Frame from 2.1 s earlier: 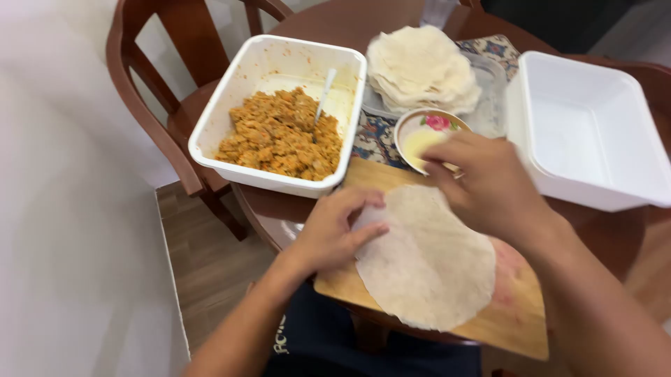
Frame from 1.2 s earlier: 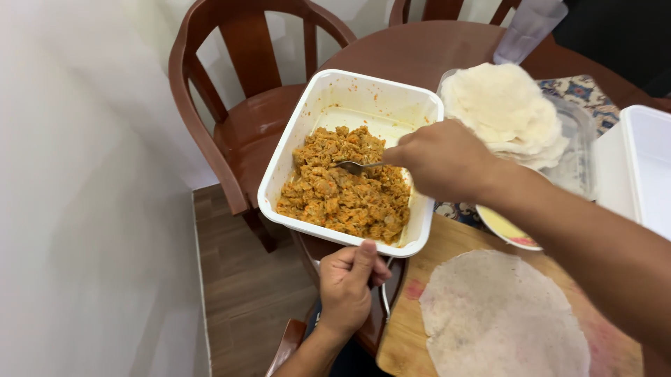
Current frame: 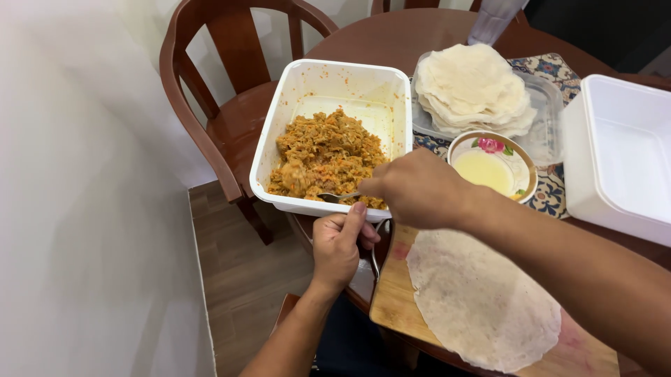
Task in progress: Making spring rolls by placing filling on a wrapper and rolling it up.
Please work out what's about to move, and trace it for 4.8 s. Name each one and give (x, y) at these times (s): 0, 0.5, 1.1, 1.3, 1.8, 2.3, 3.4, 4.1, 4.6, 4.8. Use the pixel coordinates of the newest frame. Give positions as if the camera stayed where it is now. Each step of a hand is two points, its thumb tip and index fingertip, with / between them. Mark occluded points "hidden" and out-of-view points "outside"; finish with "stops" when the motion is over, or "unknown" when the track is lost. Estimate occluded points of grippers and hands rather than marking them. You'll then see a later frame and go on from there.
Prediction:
metal spoon: (354, 195) (426, 171) (536, 279) (553, 278) (398, 147) (376, 179) stops
portion of orange filling: hidden (371, 164) (485, 265) (481, 268) (483, 275) (494, 280) (478, 272) (490, 275) (487, 274) (484, 272)
left hand: (359, 206)/(373, 235) (372, 221)/(376, 231) (523, 282)/(510, 242) (500, 281)/(483, 254) (486, 284)/(471, 275) (484, 286)/(484, 279) (469, 274)/(464, 265) (488, 286)/(484, 274) (475, 286)/(475, 263) (479, 279)/(475, 272)
right hand: (390, 189)/(362, 187) (458, 172)/(445, 170) (602, 316)/(573, 287) (627, 314)/(597, 288) (437, 153)/(430, 150) (500, 291)/(502, 260) (500, 289)/(497, 279) (506, 288)/(504, 273) (500, 289)/(495, 263) (502, 284)/(499, 273)

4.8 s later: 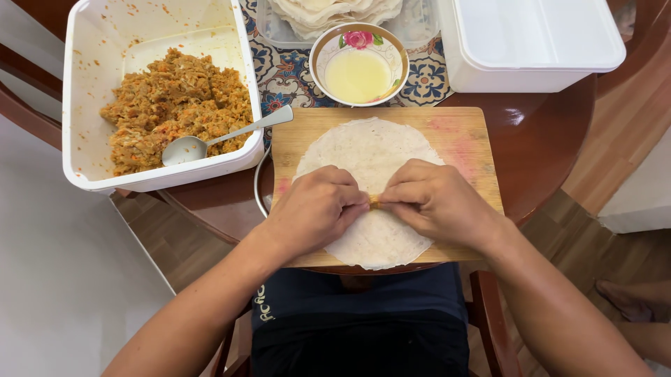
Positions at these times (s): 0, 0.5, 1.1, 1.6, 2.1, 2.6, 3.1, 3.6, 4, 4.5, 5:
portion of orange filling: (374, 201) (375, 203) (380, 204) (375, 203) (373, 205) (352, 217) (352, 217) (352, 217) (352, 217) (334, 219) (311, 218)
small clump of orange filling: hidden hidden hidden hidden hidden hidden hidden (213, 54) (324, 200) (338, 200) (356, 192)
left hand: (364, 212)/(362, 205) (367, 219)/(366, 198) (354, 218)/(354, 198) (369, 211)/(368, 205) (342, 216)/(342, 204) (323, 214)/(320, 204) (284, 205)/(279, 204) (281, 197)/(276, 196) (332, 221)/(309, 181) (328, 223)/(324, 209) (310, 222)/(306, 210)
right hand: (389, 209)/(383, 199) (388, 217)/(383, 199) (406, 215)/(401, 195) (382, 210)/(380, 200) (408, 206)/(400, 194) (329, 143)/(317, 130) (194, 128)/(177, 127) (211, 27)/(215, 43) (321, 208)/(316, 199) (339, 208)/(328, 197) (322, 223)/(313, 217)

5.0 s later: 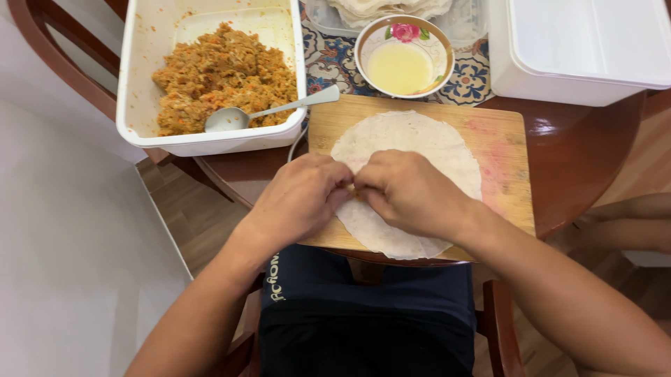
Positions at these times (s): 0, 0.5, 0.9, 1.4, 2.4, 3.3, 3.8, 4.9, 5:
portion of orange filling: (353, 190) (394, 192) (367, 190) (369, 189) (443, 190) (439, 195) (413, 198) (428, 196) (429, 195)
small clump of orange filling: (398, 169) (417, 162) hidden hidden hidden (502, 155) hidden hidden hidden
left hand: (350, 195)/(347, 184) (370, 200)/(370, 167) (359, 196)/(364, 159) (363, 193)/(367, 156) (430, 204)/(430, 188) (422, 184)/(430, 170) (367, 182)/(364, 179) (415, 202)/(413, 199) (419, 203)/(418, 200)
right hand: (363, 196)/(355, 189) (395, 178)/(386, 176) (377, 195)/(373, 187) (377, 197)/(375, 186) (475, 201)/(466, 190) (507, 162)/(500, 152) (292, 71)/(294, 62) (441, 209)/(435, 193) (438, 209)/(432, 192)

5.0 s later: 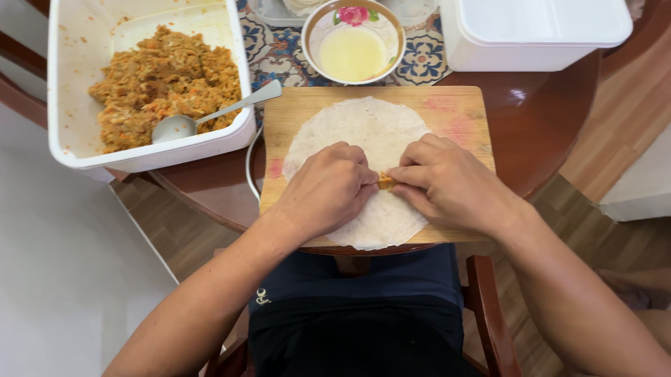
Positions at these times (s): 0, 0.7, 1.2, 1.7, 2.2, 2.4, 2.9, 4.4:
portion of orange filling: (384, 181) (377, 179) (348, 183) (318, 185) (306, 190) (413, 185) (367, 182) (367, 182)
left hand: (376, 190)/(376, 187) (351, 188)/(353, 148) (338, 190)/(338, 178) (295, 194)/(307, 176) (292, 191)/(291, 184) (297, 196)/(294, 189) (292, 180)/(302, 167) (304, 185)/(305, 172)
right hand: (395, 195)/(389, 178) (419, 188)/(417, 176) (361, 193)/(361, 181) (339, 190)/(339, 185) (319, 199)/(320, 190) (310, 198)/(310, 190) (442, 176)/(432, 159) (413, 183)/(409, 171)

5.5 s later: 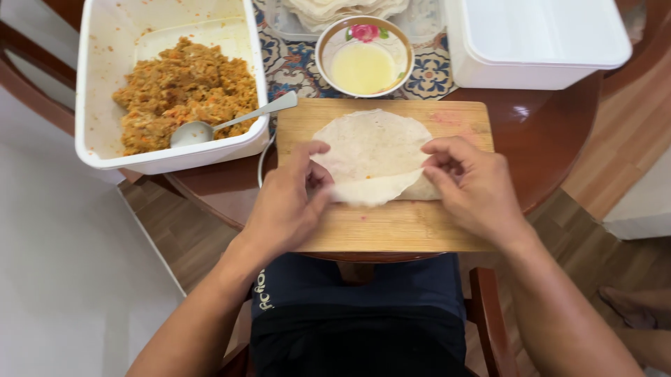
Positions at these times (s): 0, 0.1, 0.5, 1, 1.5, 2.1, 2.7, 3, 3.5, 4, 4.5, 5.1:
left hand: (331, 198)/(329, 151) (329, 178)/(322, 141) (361, 210)/(377, 191) (366, 202)/(379, 190) (310, 209)/(313, 198) (309, 175)/(298, 163) (311, 174)/(293, 150) (316, 173)/(303, 157) (304, 181)/(302, 168) (319, 188)/(322, 178) (315, 209)/(327, 196) (314, 209)/(327, 194)
right hand: (427, 169)/(426, 150) (427, 164)/(429, 150) (401, 201)/(387, 189) (401, 201)/(391, 187) (460, 199)/(450, 182) (442, 184)/(452, 180) (443, 178)/(457, 161) (446, 174)/(457, 155) (448, 186)/(452, 162) (445, 185)/(447, 160) (447, 179)/(434, 164) (431, 158)/(433, 153)

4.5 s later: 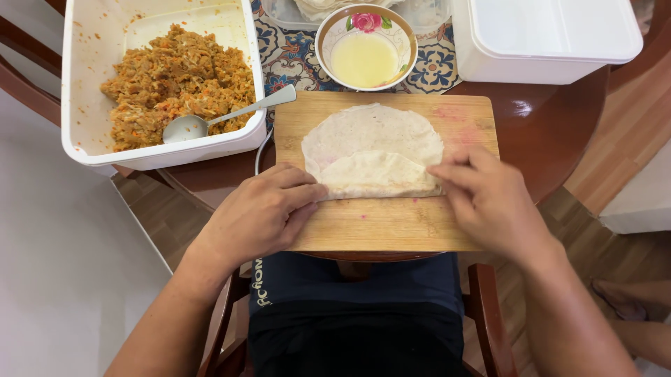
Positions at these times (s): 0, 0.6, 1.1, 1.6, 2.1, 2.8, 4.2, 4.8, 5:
left hand: (312, 209)/(324, 195) (311, 209)/(324, 194) (311, 207)/(324, 191) (297, 201)/(320, 189) (313, 175)/(314, 175) (303, 192)/(310, 183) (304, 170)/(310, 168) (306, 178)/(318, 165) (303, 179)/(322, 156)
right hand: (448, 177)/(434, 161) (431, 156)/(433, 149) (446, 166)/(440, 155) (432, 195)/(419, 173) (435, 171)/(442, 158) (434, 187)/(425, 171) (445, 172)/(428, 163) (431, 170)/(417, 157) (437, 169)/(420, 158)

